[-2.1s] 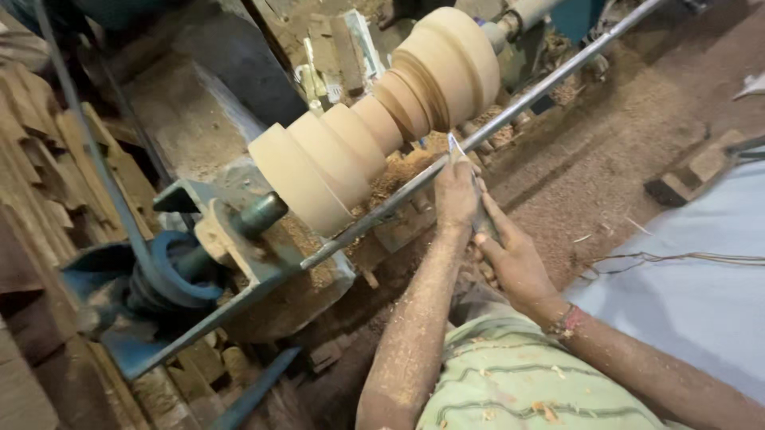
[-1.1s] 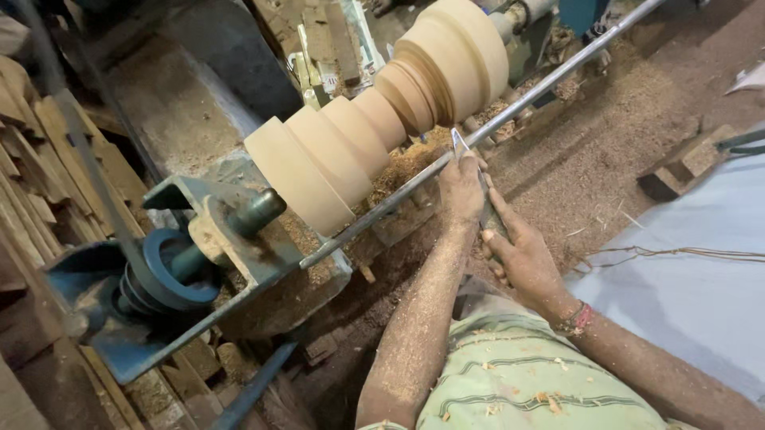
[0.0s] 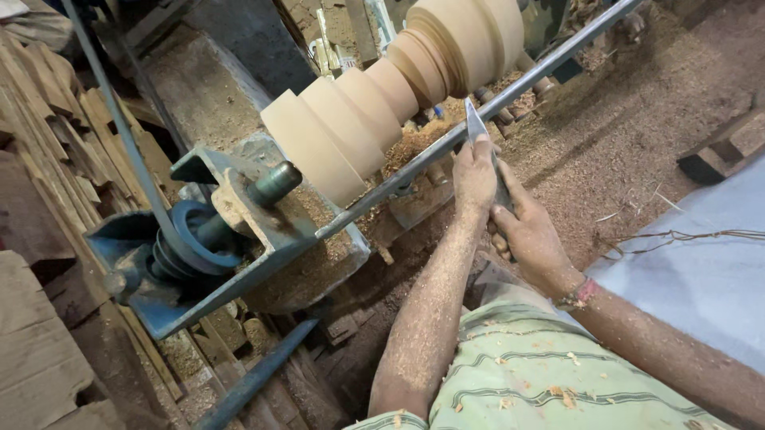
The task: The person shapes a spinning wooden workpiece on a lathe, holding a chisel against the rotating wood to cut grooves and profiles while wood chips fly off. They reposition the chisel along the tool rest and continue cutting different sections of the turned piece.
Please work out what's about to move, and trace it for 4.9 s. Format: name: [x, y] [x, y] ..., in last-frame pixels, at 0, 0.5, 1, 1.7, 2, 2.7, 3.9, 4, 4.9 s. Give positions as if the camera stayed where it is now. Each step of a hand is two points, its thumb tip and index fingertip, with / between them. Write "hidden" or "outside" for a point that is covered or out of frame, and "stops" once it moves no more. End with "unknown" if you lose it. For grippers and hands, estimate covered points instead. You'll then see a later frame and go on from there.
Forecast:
flat steel skew chisel: [496, 182] [497, 182] [499, 179] [497, 180] [490, 184] [504, 179] [513, 166] [515, 162] [506, 177]
left hand: [481, 140]/[494, 155] [479, 135]/[493, 149] [480, 132]/[494, 148] [480, 136]/[493, 149] [477, 137]/[488, 151] [480, 133]/[494, 145] [484, 123]/[500, 132] [486, 122]/[504, 131] [481, 118]/[500, 125]
right hand: [492, 214]/[501, 164] [490, 208]/[496, 160] [493, 204]/[498, 154] [494, 210]/[500, 159] [483, 213]/[491, 161] [499, 204]/[501, 154] [514, 191]/[506, 143] [522, 186]/[513, 140] [509, 209]/[511, 162]

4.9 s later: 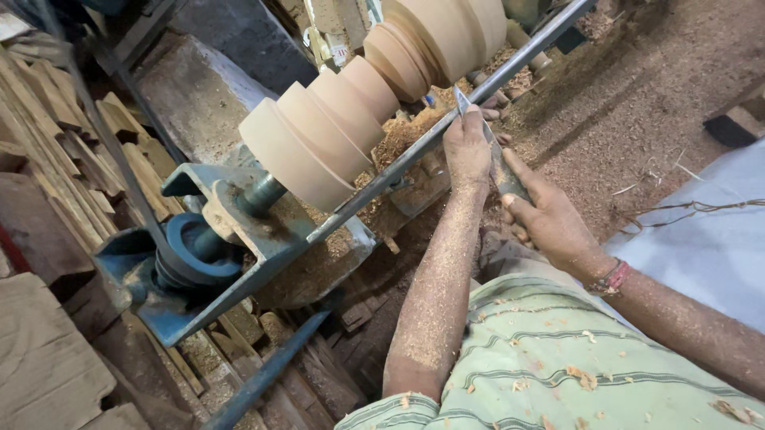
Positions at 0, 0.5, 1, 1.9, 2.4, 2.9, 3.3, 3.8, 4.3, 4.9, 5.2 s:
flat steel skew chisel: [501, 167] [504, 163] [507, 166] [515, 160] [519, 145] [508, 161] [513, 152] [522, 141] [520, 156] [521, 151] [525, 146]
right hand: [503, 203]/[504, 152] [511, 198]/[510, 150] [512, 203]/[511, 152] [529, 196]/[523, 147] [537, 174]/[521, 126] [521, 201]/[515, 149] [530, 187]/[522, 141] [543, 168]/[528, 126] [534, 190]/[525, 143] [536, 183]/[521, 132] [537, 175]/[525, 128]

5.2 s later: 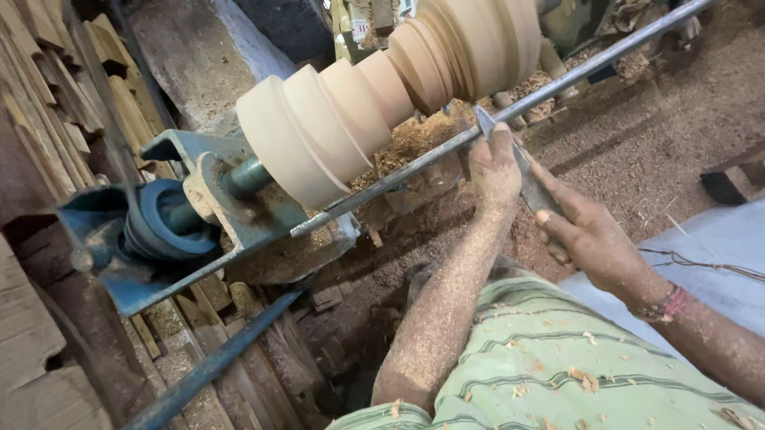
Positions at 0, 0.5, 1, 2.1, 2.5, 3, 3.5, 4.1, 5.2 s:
flat steel skew chisel: [531, 184] [528, 178] [511, 190] [534, 186] [541, 181] [550, 163] [513, 186] [527, 179] [511, 192]
left hand: [500, 129]/[517, 147] [493, 119]/[517, 136] [494, 128]/[509, 151] [502, 122]/[518, 143] [502, 118]/[523, 138] [495, 105]/[515, 106] [486, 124]/[505, 140] [490, 114]/[516, 127] [488, 124]/[509, 147]
right hand: [536, 219]/[534, 167] [537, 210]/[531, 159] [512, 231]/[520, 177] [541, 219]/[537, 166] [550, 210]/[544, 159] [559, 187]/[544, 137] [520, 224]/[521, 170] [533, 212]/[531, 157] [510, 229]/[518, 173]

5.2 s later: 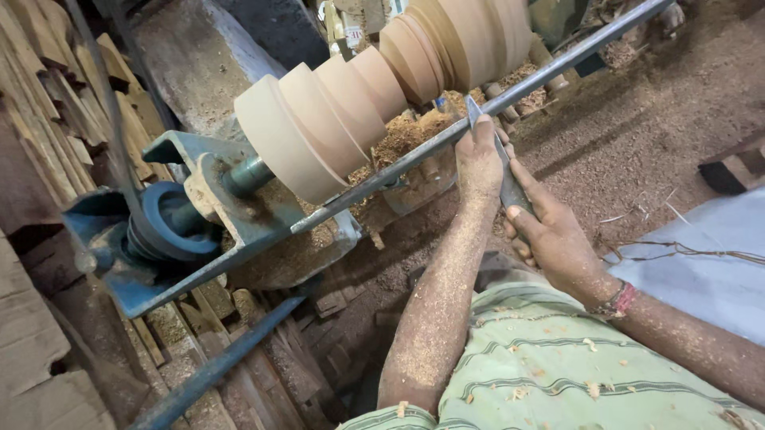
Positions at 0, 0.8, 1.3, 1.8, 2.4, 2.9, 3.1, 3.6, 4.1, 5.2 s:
left hand: [481, 117]/[503, 139] [484, 116]/[507, 138] [486, 113]/[510, 121] [478, 119]/[506, 132] [480, 120]/[500, 139] [482, 120]/[503, 142] [482, 121]/[504, 142] [482, 121]/[505, 141] [483, 118]/[506, 137] [478, 119]/[497, 137]
right hand: [507, 216]/[512, 162] [519, 209]/[519, 157] [524, 205]/[518, 152] [518, 204]/[522, 157] [496, 219]/[505, 161] [497, 218]/[508, 167] [500, 218]/[509, 162] [504, 213]/[511, 162] [509, 209]/[514, 155] [498, 217]/[506, 165]

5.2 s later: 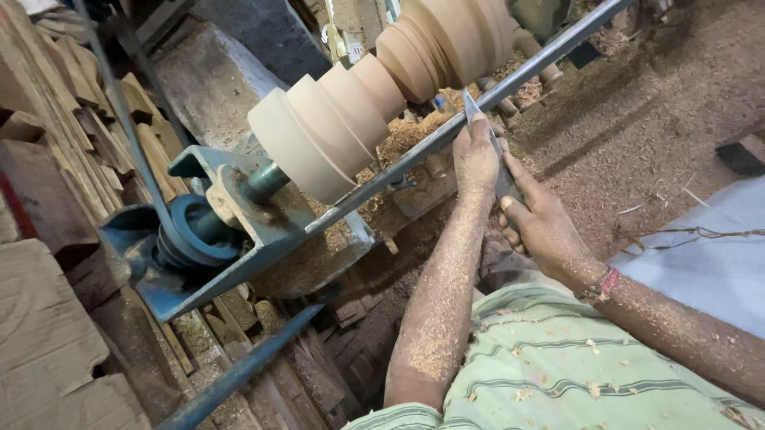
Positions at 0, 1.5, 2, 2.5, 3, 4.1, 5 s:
flat steel skew chisel: [502, 176] [500, 180] [501, 178] [542, 247] [479, 111] [480, 119] hidden
chisel with blue-collared handle: [439, 102] [439, 102] [439, 102] [439, 102] [439, 102] [471, 157] [444, 122]
left hand: [478, 115]/[498, 131] [478, 117]/[502, 138] [475, 110]/[501, 125] [453, 250]/[460, 257] [404, 305]/[411, 317] [419, 280]/[422, 293] [412, 295]/[415, 310]
right hand: [503, 205]/[507, 155] [496, 203]/[501, 156] [498, 200]/[501, 147] [554, 283]/[553, 253] [481, 123]/[487, 96] [481, 196]/[487, 173] [474, 108]/[484, 98]

